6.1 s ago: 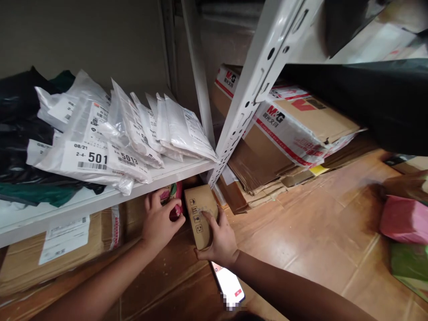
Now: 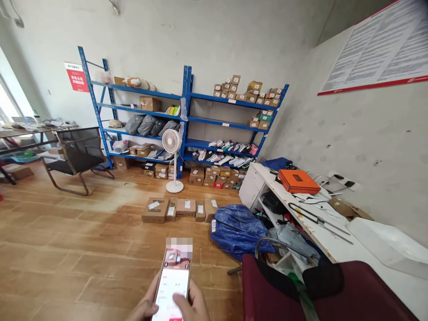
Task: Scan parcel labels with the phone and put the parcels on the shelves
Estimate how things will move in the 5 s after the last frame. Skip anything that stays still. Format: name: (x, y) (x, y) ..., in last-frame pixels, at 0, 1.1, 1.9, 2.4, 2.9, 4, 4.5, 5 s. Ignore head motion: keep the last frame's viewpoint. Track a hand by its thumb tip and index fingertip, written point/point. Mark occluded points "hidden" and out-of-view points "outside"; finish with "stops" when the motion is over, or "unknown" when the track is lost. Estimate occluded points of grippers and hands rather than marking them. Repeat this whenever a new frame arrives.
smartphone: (173, 285) (162, 275) (154, 276) (155, 275) (151, 270) (175, 222) (205, 194) (215, 178)
left hand: (157, 299)/(170, 265) (145, 294)/(155, 256) (143, 295)/(147, 257) outside/(151, 257) (124, 307)/(146, 254) (163, 229)/(175, 215) (198, 200)/(200, 194) (210, 182)/(213, 178)
right hand: (170, 286)/(171, 275) (167, 276)/(161, 270) (146, 305)/(152, 270) (161, 282)/(154, 270) (152, 260)/(150, 261) (181, 227)/(175, 217) (211, 182)/(205, 190) (211, 182)/(210, 178)

